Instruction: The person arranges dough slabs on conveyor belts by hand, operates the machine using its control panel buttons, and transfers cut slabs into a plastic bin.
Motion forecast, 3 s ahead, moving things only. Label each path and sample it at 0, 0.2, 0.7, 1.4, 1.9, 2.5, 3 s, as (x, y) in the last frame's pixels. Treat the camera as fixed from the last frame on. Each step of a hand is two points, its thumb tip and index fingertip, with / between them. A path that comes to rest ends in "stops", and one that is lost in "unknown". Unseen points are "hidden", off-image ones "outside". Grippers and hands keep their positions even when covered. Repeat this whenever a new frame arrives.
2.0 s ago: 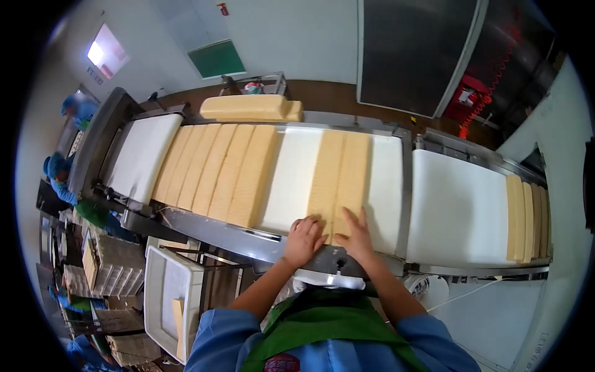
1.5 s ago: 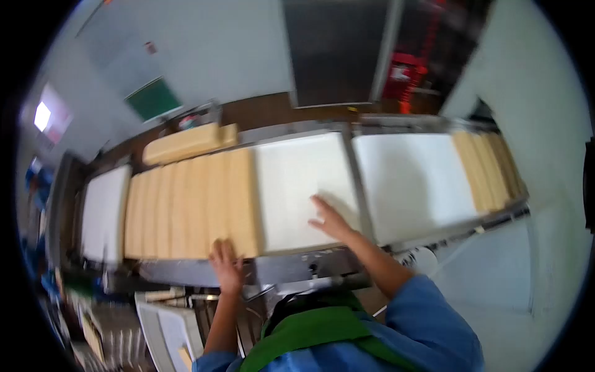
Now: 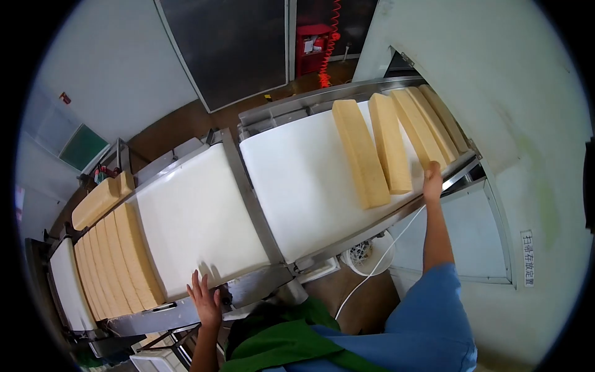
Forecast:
long dough slab: (361, 153) (361, 153) (361, 153) (258, 200) (141, 252) (126, 259) (126, 259)
long dough slab: (391, 144) (391, 144) (391, 144) (289, 191) (156, 246) (136, 256) (136, 256)
long dough slab: (417, 130) (413, 128) (399, 133) (299, 179) (161, 245) (146, 258) (142, 263)
left hand: (216, 293)/(205, 276) (221, 291)/(210, 274) (241, 279)/(233, 261) (279, 271)/(271, 248) (165, 302)/(154, 296) (185, 350)/(167, 347) outside/(201, 370)
right hand: (424, 170)/(432, 161) (424, 168)/(432, 162) (396, 147)/(404, 138) (301, 223)/(312, 190) (187, 290)/(173, 263) (165, 287)/(152, 269) (171, 288)/(160, 266)

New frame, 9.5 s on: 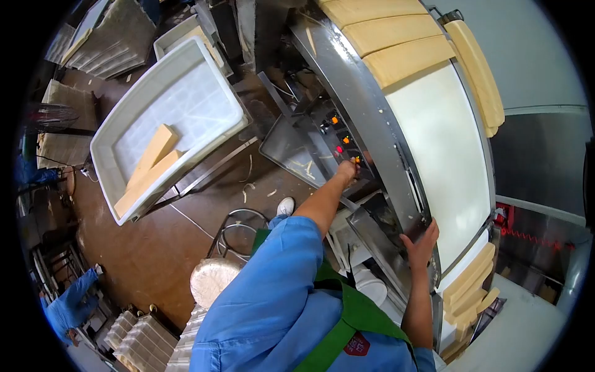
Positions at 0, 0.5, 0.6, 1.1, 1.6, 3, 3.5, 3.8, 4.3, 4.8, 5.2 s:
long dough slab: (468, 272) (468, 272) (468, 272) (488, 271) (488, 209) stops
long dough slab: hidden hidden hidden (480, 283) (476, 277) (459, 191) (443, 152) stops
long dough slab: hidden hidden hidden (476, 303) (476, 303) (476, 303) (471, 218) (453, 181) stops
long dough slab: hidden hidden hidden (494, 294) (494, 294) (480, 292) (466, 233) (465, 225) (463, 214) (459, 204) (459, 204)
long dough slab: hidden hidden hidden (486, 312) (486, 312) (486, 312) (486, 312) (481, 292) (457, 262) (457, 262) (456, 244)
long dough slab: hidden hidden hidden (467, 317) (467, 317) (467, 317) (467, 317) (467, 317) (462, 308) (463, 300) (470, 280)
left hand: (353, 155)/(359, 167) (352, 153)/(357, 161) (347, 158)/(352, 163) (307, 192)/(307, 200) (444, 279)/(445, 275) (462, 254)/(474, 245) (452, 251)/(458, 251) (458, 251)/(467, 245) (465, 249)/(470, 241) (465, 267)/(476, 263) (456, 284)/(457, 277)
right hand: (403, 237)/(434, 218) (403, 236)/(434, 218) (406, 235)/(434, 219) (448, 283)/(462, 287) (452, 290)/(462, 291) (465, 292)/(477, 297) (477, 284)/(484, 287) (474, 282)/(479, 284) (478, 303)/(482, 307) (469, 300)/(475, 303) (467, 293)/(479, 292)

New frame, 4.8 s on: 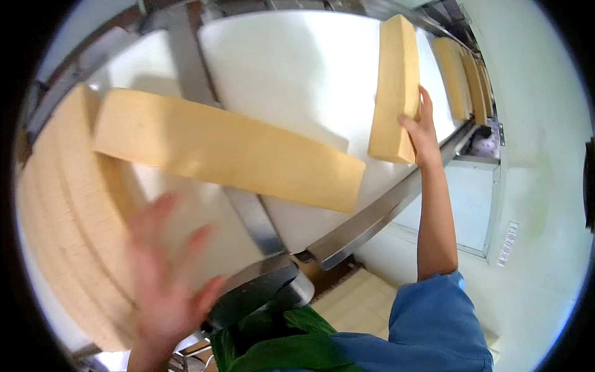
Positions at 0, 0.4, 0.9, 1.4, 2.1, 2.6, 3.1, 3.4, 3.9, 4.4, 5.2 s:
long dough slab: (76, 223) (76, 223) (76, 223) (71, 255) (52, 301) hidden hidden hidden hidden hidden hidden
long dough slab: (102, 209) (102, 209) (102, 209) (86, 238) (59, 297) hidden hidden hidden hidden hidden hidden
long dough slab: (228, 149) (196, 183) (181, 198) (136, 231) (63, 314) hidden hidden hidden hidden hidden hidden
long dough slab: (395, 88) (351, 71) (299, 72) (311, 79) (311, 79) (311, 79) (270, 80) (130, 178) hidden hidden hidden
left hand: (213, 276)/(203, 225) (298, 220)/(282, 204) (238, 223)/(228, 213) (116, 311)/(70, 287) unknown
right hand: (398, 116)/(417, 88) (367, 137)/(390, 87) (301, 129)/(314, 94) (198, 290)/(173, 216) (87, 299)/(68, 251) unknown

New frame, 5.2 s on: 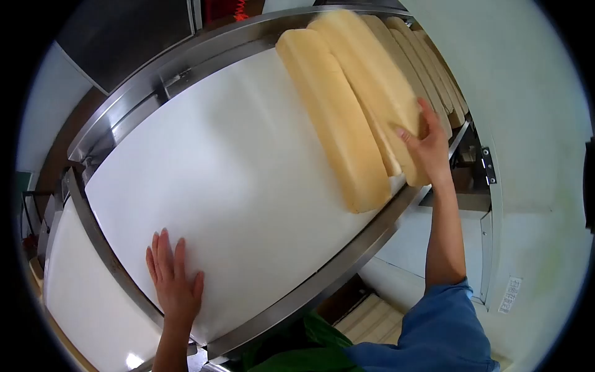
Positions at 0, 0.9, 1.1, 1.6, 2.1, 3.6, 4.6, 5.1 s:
long dough slab: (377, 84) (271, 131) (271, 131) (271, 131) (76, 303) (71, 307) hidden hidden
long dough slab: (335, 121) (335, 121) (335, 121) (193, 166) (91, 332) hidden hidden hidden
long dough slab: (374, 130) (374, 130) (374, 130) (248, 147) (102, 320) hidden hidden hidden
long dough slab: hidden (357, 73) (357, 73) (293, 123) (116, 296) hidden hidden hidden
long dough slab: hidden (383, 78) (383, 78) (326, 109) (124, 279) hidden (100, 358) (100, 358)
long dough slab: hidden hidden (407, 86) (365, 115) (166, 271) hidden hidden hidden
long dough slab: hidden (418, 75) (414, 74) (364, 72) (114, 227) hidden (101, 335) (101, 335)
left hand: (196, 275)/(180, 241) (175, 275)/(154, 246) (167, 273)/(148, 245) (131, 284)/(99, 260) (123, 347)/(89, 337) unknown
right hand: (400, 127)/(418, 102) (432, 83)/(439, 92) (414, 76)/(421, 83) (374, 71)/(375, 70) (179, 197)/(197, 148) (92, 329)/(77, 314) unknown

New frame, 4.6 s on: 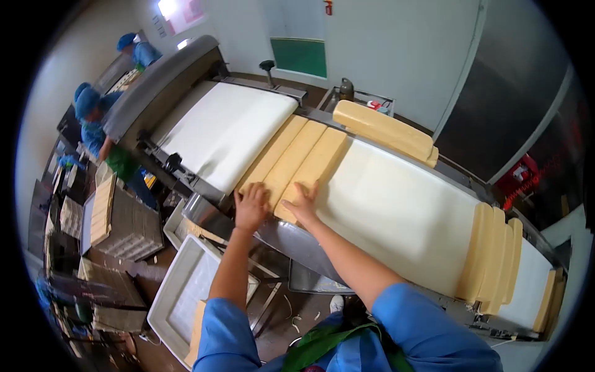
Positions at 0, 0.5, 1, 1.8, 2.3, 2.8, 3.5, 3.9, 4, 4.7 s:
long dough slab: (313, 174) (329, 173) (329, 173) (329, 173) (329, 173) (329, 173) hidden hidden hidden hidden
long dough slab: (475, 251) (480, 245) (475, 246) (476, 238) (471, 230) (348, 179) (319, 161) hidden hidden hidden
long dough slab: (490, 258) (490, 258) (490, 252) (470, 248) (469, 243) (364, 192) (334, 169) hidden hidden hidden
long dough slab: (502, 267) (502, 267) (502, 267) (502, 267) (502, 267) (392, 203) (350, 174) (350, 174) (350, 174) hidden
long dough slab: (513, 260) (513, 260) (513, 260) (505, 252) (489, 250) (405, 216) (362, 188) stops
left hand: (268, 203)/(266, 190) (314, 229)/(313, 208) (435, 280)/(444, 261) (445, 281)/(451, 261) (449, 276)/(454, 256) (339, 224)/(342, 204) (358, 234)/(358, 215) (462, 292)/(470, 279) (479, 299)/(487, 288) (537, 295)/(541, 288)
right hand: (284, 204)/(299, 184) (452, 277)/(470, 263) (466, 285)/(483, 275) (492, 282)/(504, 272) (485, 259)/(492, 250) (390, 236)/(404, 217) (455, 261)/(464, 249) (534, 317)/(540, 317) (541, 319)/(546, 319) (551, 290)/(562, 286)

